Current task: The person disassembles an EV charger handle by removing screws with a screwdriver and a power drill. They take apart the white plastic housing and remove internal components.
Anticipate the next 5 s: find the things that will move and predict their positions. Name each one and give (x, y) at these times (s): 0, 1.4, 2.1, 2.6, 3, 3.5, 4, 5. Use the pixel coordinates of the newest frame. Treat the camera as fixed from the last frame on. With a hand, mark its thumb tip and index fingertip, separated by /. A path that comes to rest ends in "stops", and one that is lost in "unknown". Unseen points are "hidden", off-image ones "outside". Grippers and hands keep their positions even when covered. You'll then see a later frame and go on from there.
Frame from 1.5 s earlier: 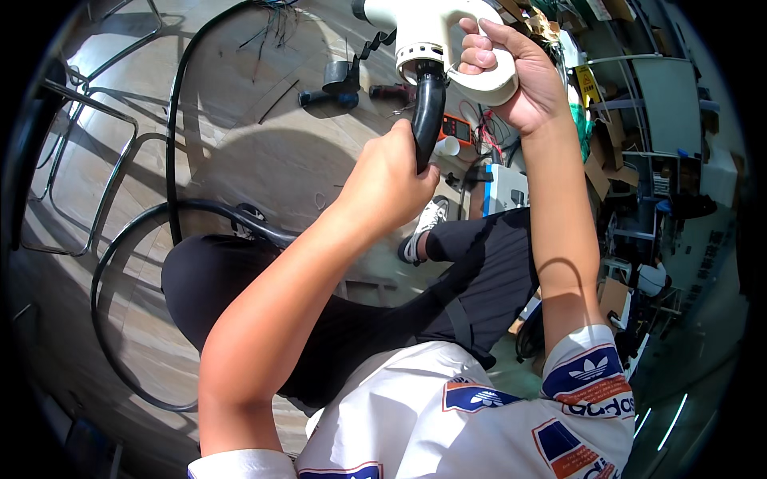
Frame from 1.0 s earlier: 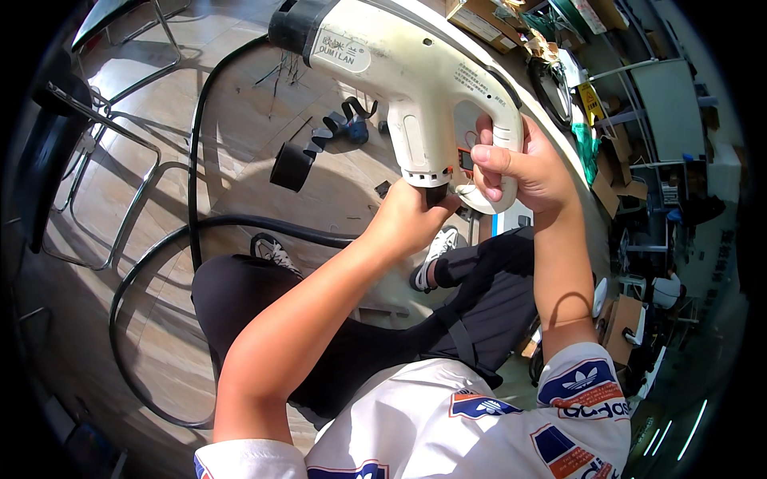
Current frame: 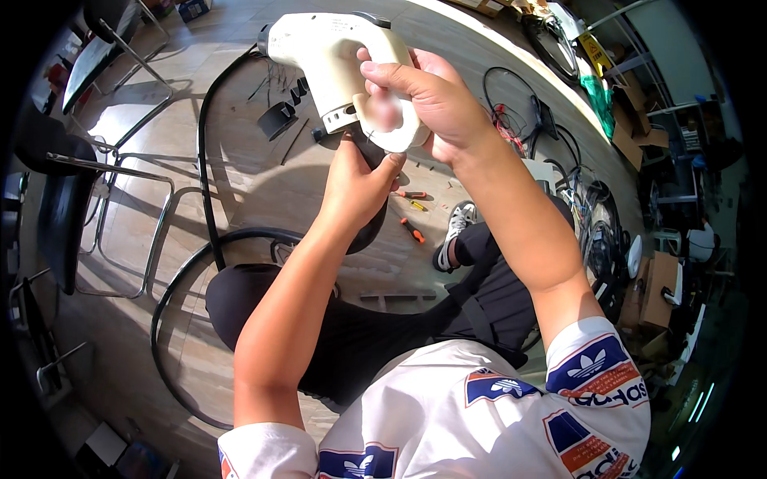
white EV charger handle with attached black cable: (336, 54) (362, 59) (263, 55) (217, 75) (234, 69) (279, 66) (315, 69) (335, 101)
black curved plastic cable clamp: (392, 173) (392, 173) (392, 173) (392, 173) (398, 164) (425, 61) (389, 109) (304, 104)
left hand: (406, 148)/(387, 148) (408, 167)/(381, 136) (314, 114)/(309, 109) (251, 131)/(252, 118) (276, 125)/(270, 111) (347, 125)/(332, 112) (386, 162)/(359, 128) (313, 89)/(306, 76)
right hand: (367, 67)/(359, 63) (415, 80)/(408, 86) (423, 95)/(426, 99) (385, 192)/(392, 169) (390, 170)/(398, 162) (458, 62)/(405, 65) (435, 121)/(366, 84) (373, 119)/(374, 73)

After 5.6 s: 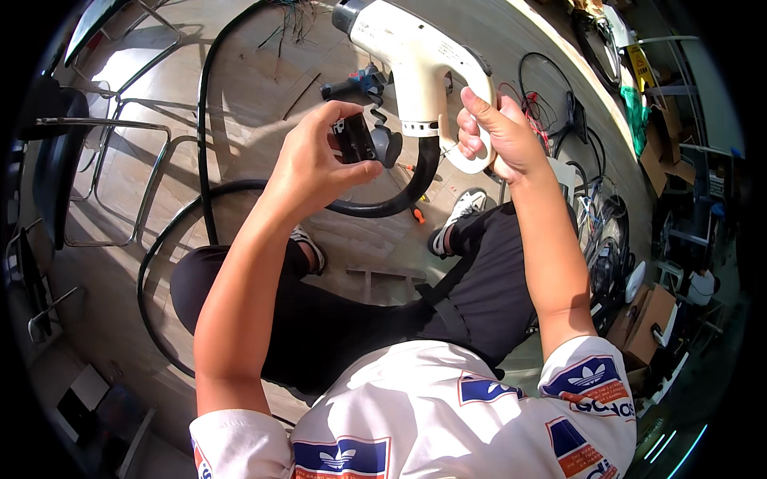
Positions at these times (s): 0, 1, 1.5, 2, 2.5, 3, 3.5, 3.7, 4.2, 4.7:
white EV charger handle with attached black cable: (417, 57) (464, 62) stops
black curved plastic cable clamp: (354, 138) (413, 127) (413, 124) (409, 116) (412, 110) (442, 119) (441, 123) (437, 125) (416, 119) (412, 119)
left hand: (377, 167)/(358, 114) (443, 153)/(417, 121) (422, 111)/(408, 110) (381, 83)/(399, 90) (405, 101)/(393, 89) (451, 127)/(442, 109) (449, 129)/(440, 107) (453, 137)/(427, 113) (430, 129)/(411, 113) (404, 105)/(404, 95)
right hand: (465, 91)/(463, 100) (491, 92)/(484, 110) (490, 87)/(481, 103) (487, 87)/(480, 100) (483, 84)/(476, 100) (485, 85)/(477, 100) (485, 87)/(477, 104) (482, 88)/(475, 106) (481, 85)/(479, 104) (480, 82)/(473, 98)

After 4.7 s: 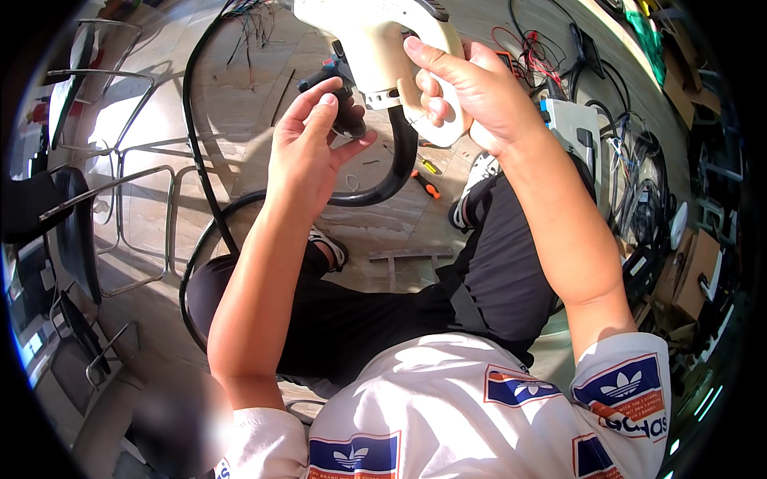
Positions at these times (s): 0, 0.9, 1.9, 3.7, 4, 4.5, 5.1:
white EV charger handle with attached black cable: (374, 24) (382, 28) (376, 25) (387, 33) (515, 27) outside (389, 22)
black curved plastic cable clamp: (346, 115) (376, 111) (369, 119) (412, 145) (457, 153) (417, 123) (388, 99)
left hand: (338, 98)/(343, 84) (389, 136)/(386, 90) (348, 93)/(367, 101) (442, 168)/(441, 114) (490, 195)/(449, 102) (456, 146)/(416, 98) (413, 114)/(374, 93)
right hand: (406, 43)/(414, 64) (410, 44)/(418, 65) (409, 43)/(416, 65) (477, 105)/(479, 101) (570, 121)/(539, 106) (526, 86)/(501, 72) (428, 42)/(436, 62)

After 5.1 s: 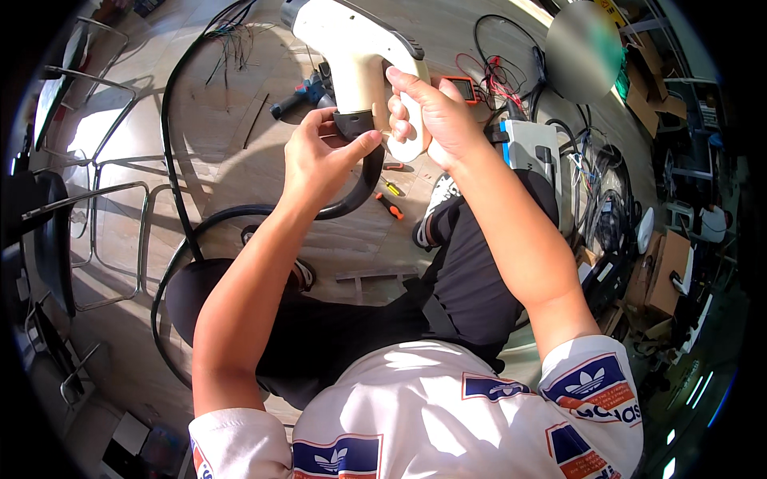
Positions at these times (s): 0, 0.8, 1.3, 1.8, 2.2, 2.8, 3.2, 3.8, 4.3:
white EV charger handle with attached black cable: (360, 54) (311, 37) (293, 44) (288, 48) (301, 43) (306, 44) (310, 44) (329, 67) (304, 83)
black curved plastic cable clamp: (355, 123) (302, 85) (322, 68) (328, 59) (324, 69) (315, 86) (327, 76) (313, 137) (322, 168)
left hand: (376, 136)/(342, 118) (325, 113)/(304, 37) (340, 94)/(311, 49) (331, 72)/(324, 54) (337, 91)/(322, 64) (337, 90)/(314, 60) (289, 66)/(324, 50) (300, 149)/(310, 120) (320, 108)/(349, 97)
right hand: (391, 72)/(398, 89) (343, 79)/(325, 92) (334, 89)/(322, 88) (334, 90)/(324, 79) (346, 80)/(333, 64) (342, 92)/(333, 76) (352, 86)/(341, 59) (361, 85)/(375, 68) (330, 104)/(350, 89)

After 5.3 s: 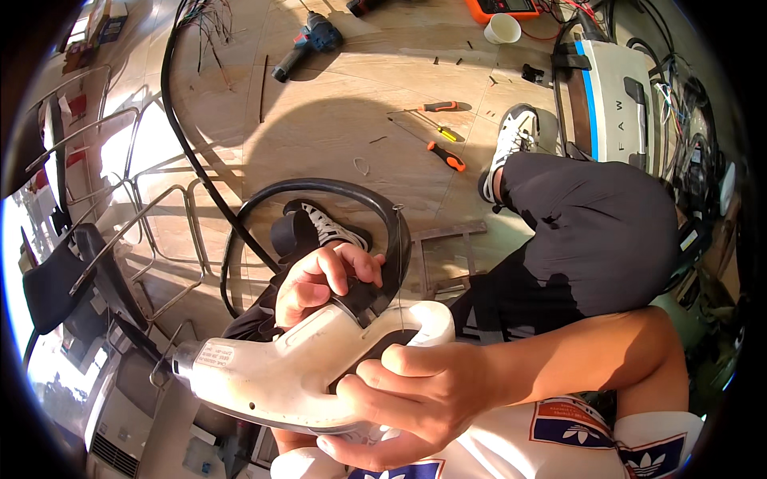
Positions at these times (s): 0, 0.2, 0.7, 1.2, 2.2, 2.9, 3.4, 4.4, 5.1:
white EV charger handle with attached black cable: (306, 374) (318, 367) (318, 367) (314, 363) (313, 359) (244, 355) (163, 243) hidden (101, 269)
black curved plastic cable clamp: (357, 297) (377, 297) (375, 294) (373, 288) (381, 285) (305, 280) hidden hidden hidden
left hand: (323, 293)/(334, 294) (343, 304)/(359, 295) (341, 304)/(375, 302) (331, 288)/(384, 283) (397, 324)/(372, 266) (319, 333)/(277, 247) (203, 294)/(173, 199) (56, 284)/(64, 218) (104, 301)/(99, 240)
right hand: (362, 401)/(325, 438) (381, 414)/(354, 437) (381, 416)/(349, 440) (382, 419)/(354, 427) (393, 431)/(371, 401) (376, 322)/(348, 254) (285, 299)/(275, 238) (189, 260)/(212, 220) (182, 311)/(142, 278)

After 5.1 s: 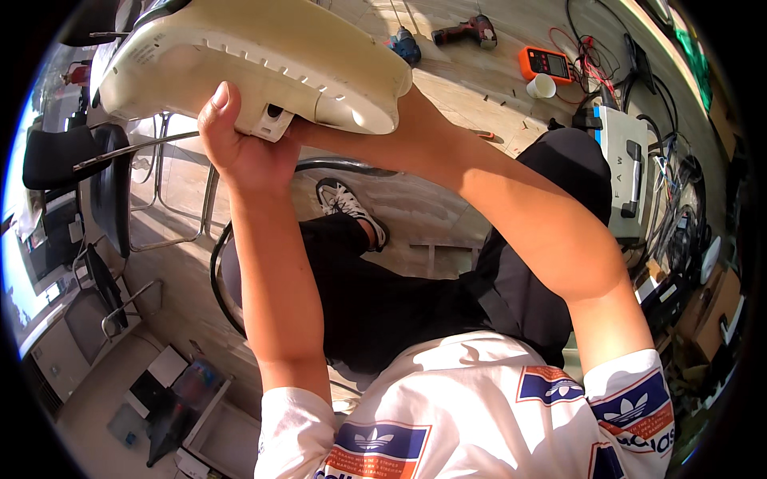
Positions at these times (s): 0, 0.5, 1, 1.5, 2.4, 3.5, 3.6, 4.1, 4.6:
white EV charger handle with attached black cable: (246, 60) (200, 120) (243, 135) (266, 137) (302, 132) (285, 155) (280, 152) (346, 41) (288, 150)
left hand: (210, 93)/(249, 47) (180, 150)/(238, 79) (268, 218)/(311, 134) (279, 208)/(321, 141) (316, 205)/(355, 149) (306, 249)/(362, 169) (299, 239)/(359, 167) (309, 251)/(269, 136) (389, 251)/(349, 211)
right hand: (296, 144)/(285, 90) (317, 199)/(276, 126) (317, 174)/(294, 177) (328, 184)/(310, 214) (355, 184)/(333, 207) (353, 215)/(316, 207) (347, 208)/(310, 203) (385, 92)/(333, 110) (336, 187)/(307, 188)

